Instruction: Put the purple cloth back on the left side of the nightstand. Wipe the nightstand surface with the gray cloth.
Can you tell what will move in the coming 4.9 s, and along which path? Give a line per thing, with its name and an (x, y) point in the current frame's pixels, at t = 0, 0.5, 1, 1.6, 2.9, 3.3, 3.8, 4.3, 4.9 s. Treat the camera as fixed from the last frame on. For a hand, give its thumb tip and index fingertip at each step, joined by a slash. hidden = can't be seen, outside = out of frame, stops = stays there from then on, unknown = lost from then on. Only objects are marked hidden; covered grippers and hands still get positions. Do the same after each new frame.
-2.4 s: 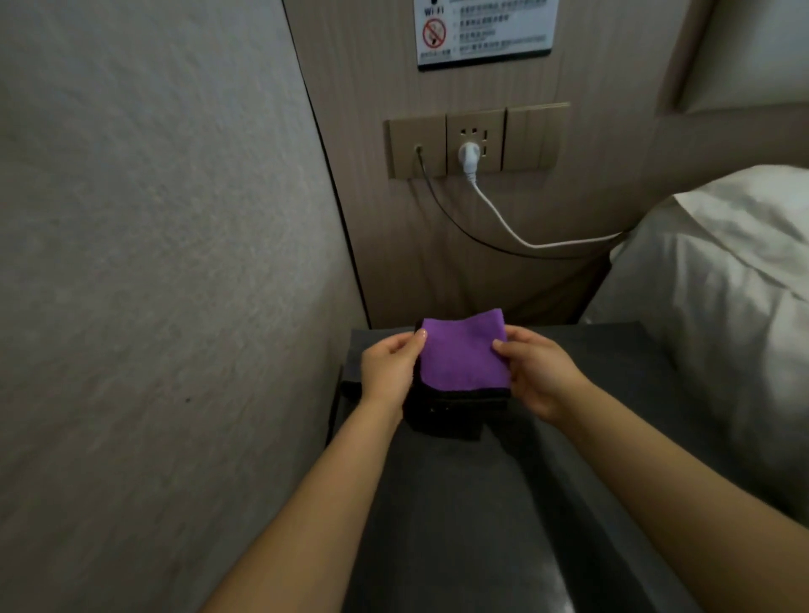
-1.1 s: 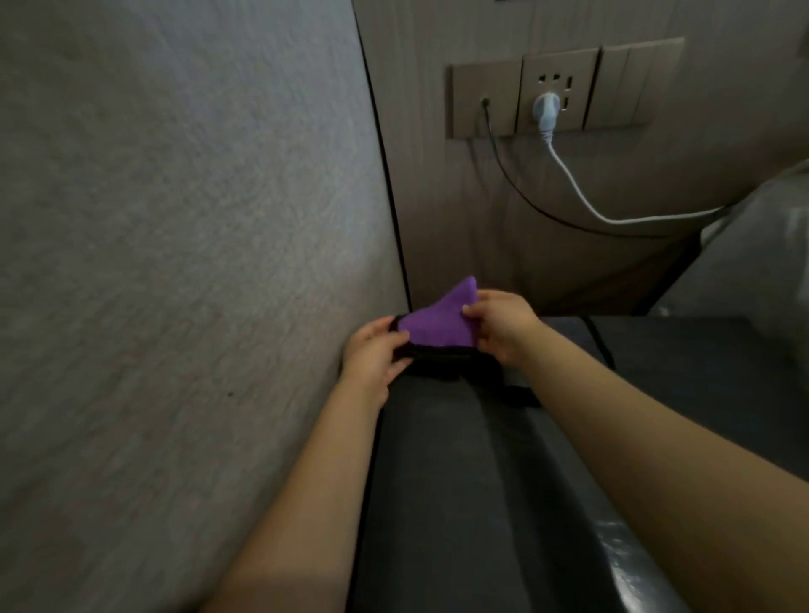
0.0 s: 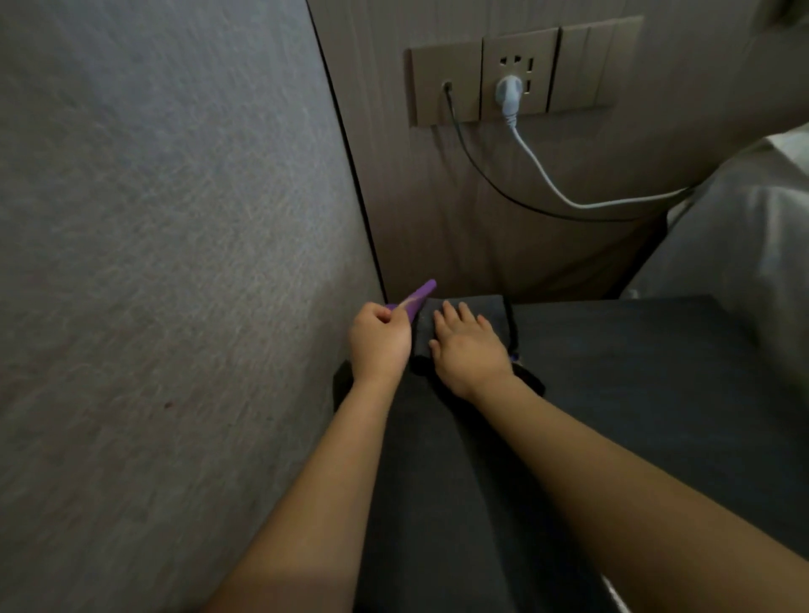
purple cloth with black trim: (410, 303) (412, 331) stops
gray cloth with black trim: (465, 331) (544, 332) (553, 329) (631, 329) (486, 399) (397, 423) (459, 416) (702, 410) (717, 422)
left hand: (396, 311)/(402, 320) (456, 331)/(446, 328) (552, 357)/(544, 304) (638, 346)/(615, 302) (481, 420)/(471, 367) (391, 449)/(385, 393) (465, 443)/(447, 389) (717, 434)/(682, 376) (730, 466)/(705, 387)
right hand: (430, 336)/(437, 304) (513, 342)/(504, 307) (562, 341)/(544, 307) (640, 339)/(621, 301) (481, 417)/(476, 363) (394, 446)/(391, 391) (468, 444)/(450, 386) (718, 433)/(689, 375) (737, 441)/(720, 383)

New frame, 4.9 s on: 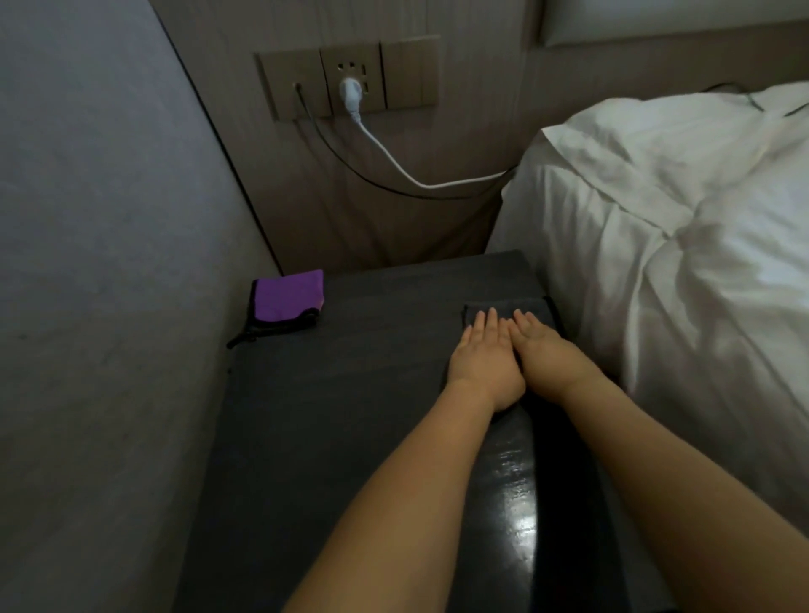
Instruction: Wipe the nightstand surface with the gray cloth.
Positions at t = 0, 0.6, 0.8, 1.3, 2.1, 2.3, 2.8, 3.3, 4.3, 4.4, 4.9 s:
gray cloth with black trim: (508, 335) (301, 378) (245, 390) (318, 383) (544, 354) (535, 359) (383, 387) (253, 421) (487, 378) (511, 378) (554, 392)
left hand: (511, 362)/(500, 311) (298, 406)/(290, 355) (244, 424)/(234, 371) (325, 411)/(306, 361) (546, 376)/(530, 328) (534, 390)/(522, 335) (380, 422)/(371, 363) (254, 457)/(241, 398) (492, 401)/(470, 355) (518, 402)/(495, 353) (556, 420)/(535, 367)
right hand: (517, 345)/(511, 307) (300, 389)/(295, 350) (248, 405)/(240, 365) (323, 404)/(309, 357) (551, 370)/(538, 327) (544, 374)/(533, 331) (383, 402)/(376, 359) (254, 438)/(248, 393) (505, 401)/(482, 354) (530, 399)/(507, 353) (564, 414)/(552, 366)

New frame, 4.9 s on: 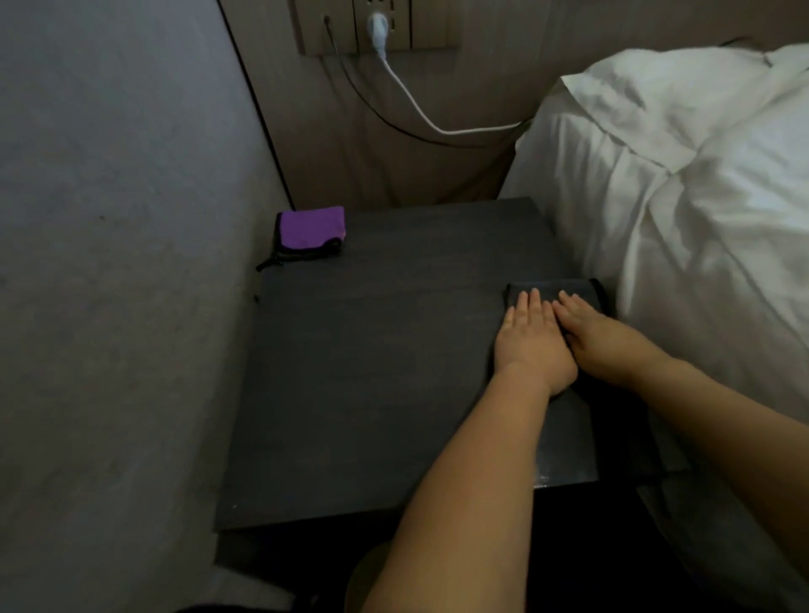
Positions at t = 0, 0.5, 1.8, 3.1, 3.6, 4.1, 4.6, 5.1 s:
gray cloth with black trim: (555, 316) (410, 332) (457, 336) (418, 378) (279, 395) (380, 394) (579, 368) (604, 382)
left hand: (556, 336)/(540, 293) (407, 353)/(396, 306) (463, 356)/(443, 313) (413, 400)/(404, 351) (277, 430)/(263, 377) (388, 426)/(365, 374) (588, 390)/(566, 340) (604, 411)/(586, 358)
right hand: (562, 334)/(554, 295) (407, 346)/(409, 304) (461, 356)/(452, 313) (411, 396)/(414, 346) (276, 421)/(270, 369) (383, 424)/(371, 369) (581, 389)/(574, 340) (597, 408)/(598, 357)

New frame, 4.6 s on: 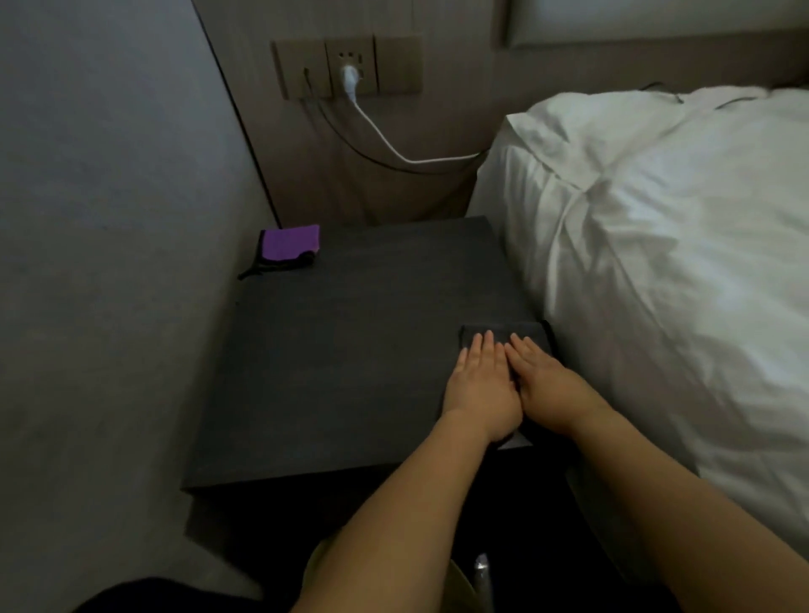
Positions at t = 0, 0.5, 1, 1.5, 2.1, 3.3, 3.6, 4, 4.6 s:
gray cloth with black trim: (506, 358) (524, 368) (376, 376) (240, 393) (217, 433) (541, 399) (487, 411) (335, 429) (244, 439)
left hand: (509, 375)/(495, 334) (520, 392)/(510, 348) (368, 401)/(364, 357) (234, 427)/(225, 376) (218, 483)/(210, 419) (530, 430)/(529, 383) (462, 443)/(471, 396) (304, 467)/(321, 417) (216, 474)/(234, 416)
right hand: (507, 375)/(504, 335) (518, 390)/(522, 348) (366, 397)/(373, 353) (234, 414)/(235, 370) (222, 467)/(212, 419) (572, 504)/(554, 436) (509, 472)/(501, 437) (352, 492)/(347, 452) (276, 502)/(250, 461)

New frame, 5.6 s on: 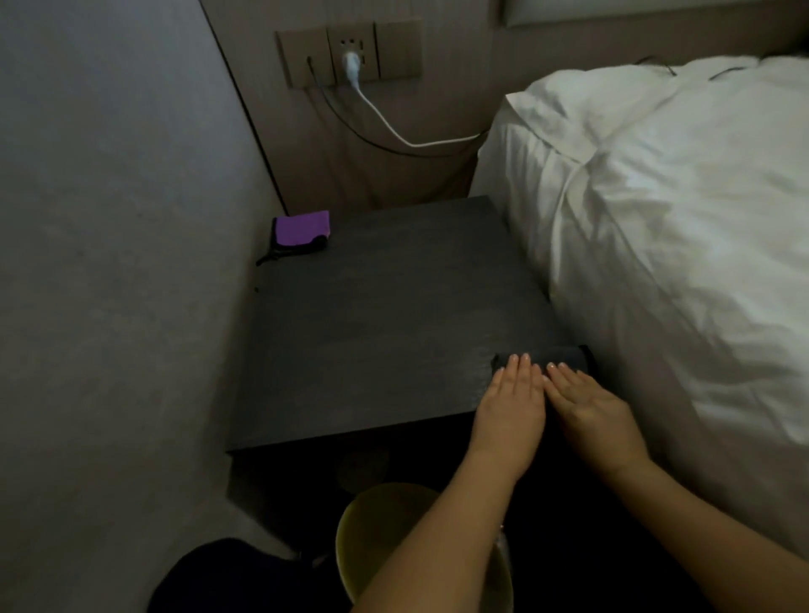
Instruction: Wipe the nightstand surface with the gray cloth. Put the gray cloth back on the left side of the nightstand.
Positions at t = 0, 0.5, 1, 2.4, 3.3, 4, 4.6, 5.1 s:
purple cloth with black trim: (301, 231) (301, 231) (301, 231) (301, 231) (299, 223) (380, 231) (361, 222) (363, 225)
gray cloth with black trim: (540, 369) (357, 395) (266, 421) (434, 490) (377, 219) (383, 182) (305, 230) (306, 232)
left hand: (523, 427)/(520, 427) (336, 438)/(346, 380) (246, 421)/(233, 417) (402, 470)/(408, 464) (295, 215)/(299, 205) (390, 228)/(383, 207) (281, 233)/(274, 228) (321, 234)/(320, 215)
right hand: (564, 403)/(549, 381) (367, 443)/(365, 434) (279, 396)/(289, 366) (455, 476)/(450, 459) (395, 207)/(382, 209) (402, 170)/(390, 170) (354, 198)/(357, 186) (366, 222)/(368, 208)

